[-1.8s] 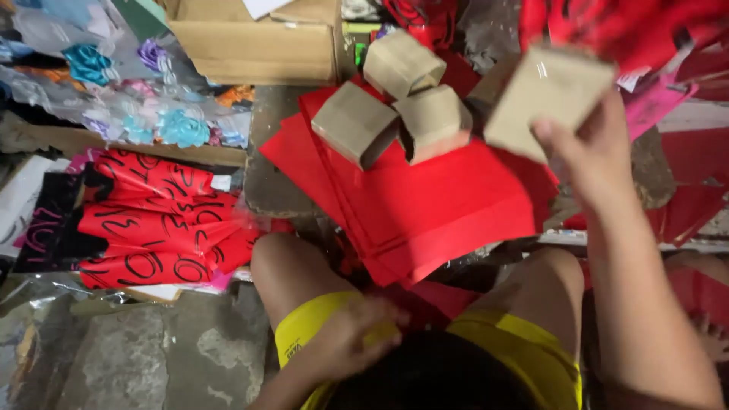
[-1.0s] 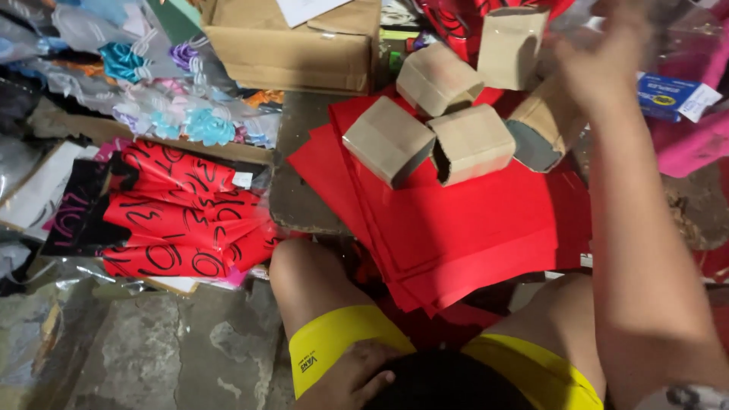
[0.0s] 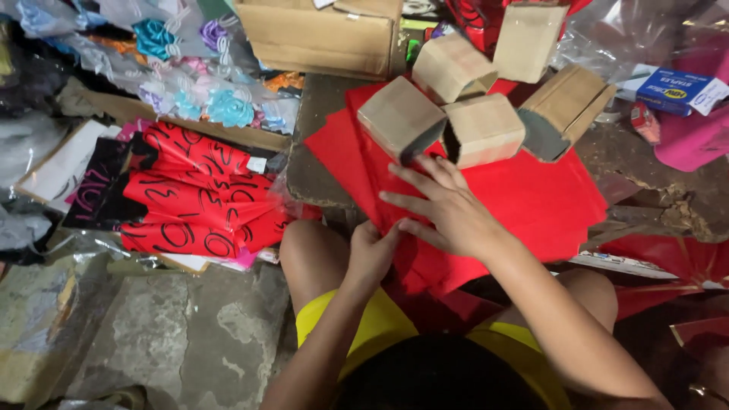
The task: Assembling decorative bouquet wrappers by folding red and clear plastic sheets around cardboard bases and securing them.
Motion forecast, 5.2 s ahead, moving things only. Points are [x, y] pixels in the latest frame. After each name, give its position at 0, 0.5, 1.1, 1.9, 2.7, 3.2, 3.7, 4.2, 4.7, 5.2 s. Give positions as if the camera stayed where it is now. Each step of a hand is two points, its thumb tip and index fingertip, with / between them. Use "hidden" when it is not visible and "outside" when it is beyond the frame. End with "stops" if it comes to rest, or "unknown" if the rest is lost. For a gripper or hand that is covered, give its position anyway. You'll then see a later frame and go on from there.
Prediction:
cardboard-wrapped foam base: [401, 117] [401, 117] [357, 126] outside [471, 30] stops
cardboard-wrapped foam base: [483, 130] [483, 130] [483, 130] [483, 130] [445, 107] [445, 107] [422, 14] [412, 33] stops
darker brown cardboard-wrapped foam base: [565, 110] [565, 110] [565, 110] [565, 110] [565, 110] [565, 110] [565, 110] [532, 70] [501, 31] hidden
stack of red sheets: [461, 199] [417, 209] [365, 236] [347, 230] [343, 231] [321, 236] [324, 239] [328, 235] [388, 214] [404, 207]
left hand: [403, 221]/[404, 232] [387, 236]/[377, 239] [291, 275]/[288, 264] [272, 271]/[272, 263] [269, 272]/[269, 262] [242, 280]/[241, 267] [248, 280]/[247, 267] [257, 277]/[256, 267] [333, 268]/[326, 259] [353, 265]/[351, 249]
right hand: [400, 223]/[388, 197] [415, 205]/[406, 171] [345, 187]/[373, 119] outside [443, 147]/[440, 105] [470, 160]/[439, 95] [416, 57]/outside [485, 85]/[556, 30] [530, 43]/outside unknown

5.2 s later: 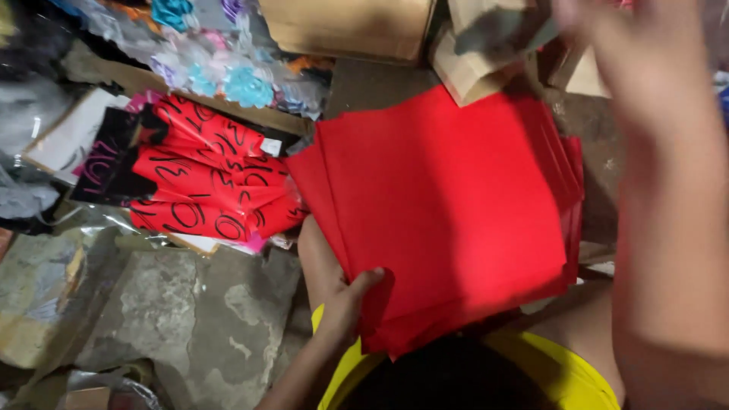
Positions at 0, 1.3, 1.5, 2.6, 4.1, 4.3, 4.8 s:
cardboard-wrapped foam base: [467, 71] [467, 71] [467, 71] [467, 71] [467, 71] [467, 71] [459, 87]
stack of red sheets: [439, 214] [399, 241] [398, 245] [449, 212] [356, 248] [360, 248] [412, 223]
left hand: [380, 272]/[376, 253] [340, 294]/[328, 281] [331, 297]/[326, 295] [341, 246]/[337, 212] [323, 310]/[315, 294] [321, 311]/[312, 295] [370, 273]/[334, 237]

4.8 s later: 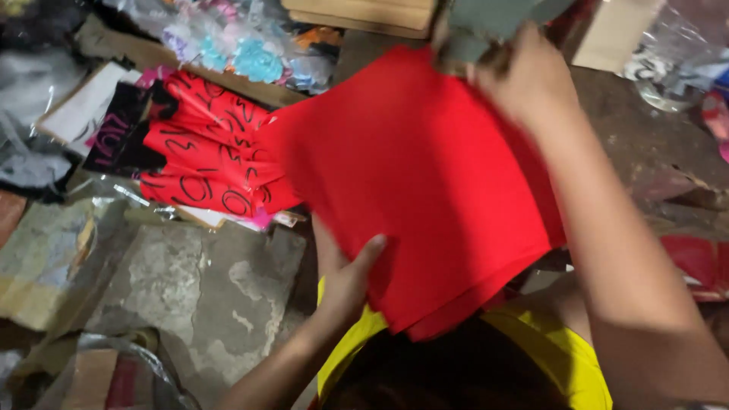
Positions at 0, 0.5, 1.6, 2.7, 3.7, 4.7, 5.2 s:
cardboard-wrapped foam base: [473, 51] [688, 105] stops
cardboard-wrapped foam base: [490, 14] [490, 14] [490, 14] [490, 14] outside [521, 21] [521, 21]
stack of red sheets: [421, 188] [448, 163] [461, 155] [636, 144] [636, 144] [636, 144] [537, 199]
stack of translucent red-gradient sheets: hidden hidden hidden [146, 187] [418, 176] [439, 167] [405, 169]
left hand: [378, 236]/[343, 203] [363, 195]/[366, 180] [396, 206]/[395, 209] [90, 217]/[77, 209] [367, 200]/[352, 189] [404, 197]/[378, 175] [361, 203]/[345, 188]
right hand: [471, 73]/[503, 48] [460, 270]/[444, 215] [620, 141]/[663, 122] [424, 169]/[415, 136] outside [660, 236]/[664, 233] [511, 254]/[502, 252]

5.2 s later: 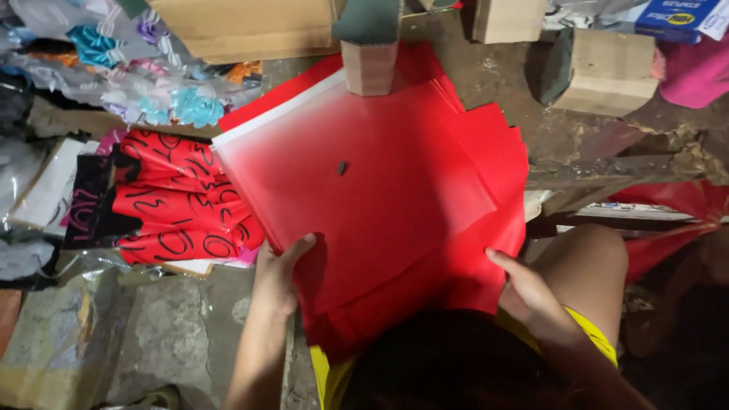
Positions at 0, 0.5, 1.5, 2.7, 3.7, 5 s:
cardboard-wrapped foam base: [368, 48] [368, 48] [368, 48] outside outside outside
stack of red sheets: [473, 199] [473, 201] [416, 132] [335, 183] stops
stack of translucent red-gradient sheets: [353, 188] [350, 194] [338, 162] [346, 150] [304, 193] [327, 176]
left hand: [316, 234]/[300, 221] [313, 238]/[296, 222] [337, 216]/[303, 205] [386, 185]/[365, 152] [361, 230]/[353, 192] [333, 245]/[328, 225]
right hand: [483, 246]/[477, 242] [485, 264]/[488, 257] [454, 82]/[466, 69] [601, 35]/outside [394, 118]/[392, 81] [511, 109]/[512, 113]

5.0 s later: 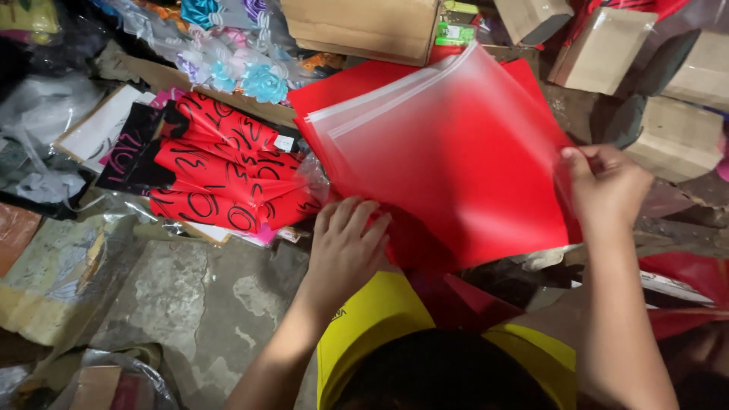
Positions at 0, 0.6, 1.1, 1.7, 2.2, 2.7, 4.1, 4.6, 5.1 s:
stack of red sheets: [439, 171] [439, 171] [443, 169] [391, 215] stops
stack of translucent red-gradient sheets: [439, 159] [437, 161] [438, 156] [401, 142] stops
single translucent red-gradient sheet: hidden hidden hidden [498, 122] [488, 127] [463, 151] [543, 232] [561, 226] [669, 232]
left hand: [385, 235]/[386, 215] [377, 204]/[368, 180] [378, 208]/[357, 211] [472, 178]/[489, 139] [481, 154]/[478, 142] [484, 203]/[467, 166] [548, 191]/[537, 128] [604, 176]/[609, 145] [639, 12]/outside
right hand: [574, 152]/[574, 155] [568, 146]/[568, 140] [565, 143]/[568, 142] [520, 174]/[523, 165] [515, 184]/[526, 171] [517, 238]/[538, 185] [529, 303]/[534, 288] [559, 302]/[560, 280] [636, 312]/[647, 293]

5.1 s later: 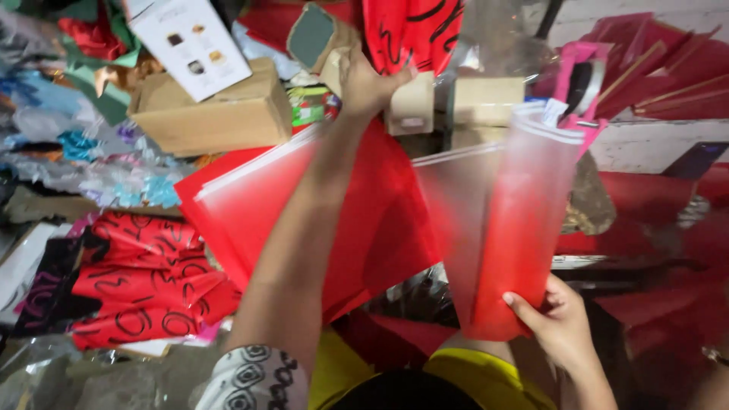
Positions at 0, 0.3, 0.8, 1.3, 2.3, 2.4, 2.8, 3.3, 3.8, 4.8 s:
cardboard base with red printed wrapper: [410, 102] [410, 107] [408, 106] [354, 345] [371, 357] [376, 365] [374, 356] [387, 340] [384, 342] [401, 319]
single translucent red-gradient sheet: [507, 222] [543, 231] [534, 227] [455, 225] [423, 245] [425, 240] [506, 211] [527, 213] [511, 203] [576, 186]
left hand: [416, 71]/[357, 26] [421, 91]/[368, 62] [419, 112]/[378, 102] [360, 354]/[364, 312] [364, 349]/[360, 327] [369, 358]/[363, 327] [369, 378]/[353, 317] [381, 361]/[363, 307] [378, 367]/[362, 310] [404, 355]/[377, 294]
right hand: [509, 297]/[512, 277] [533, 302]/[540, 286] [520, 301]/[529, 293] [433, 308]/[440, 292] [403, 330]/[396, 311] [409, 355]/[393, 319] [430, 354]/[428, 345] [439, 342]/[437, 339] [439, 343]/[430, 334] [446, 330]/[447, 307]

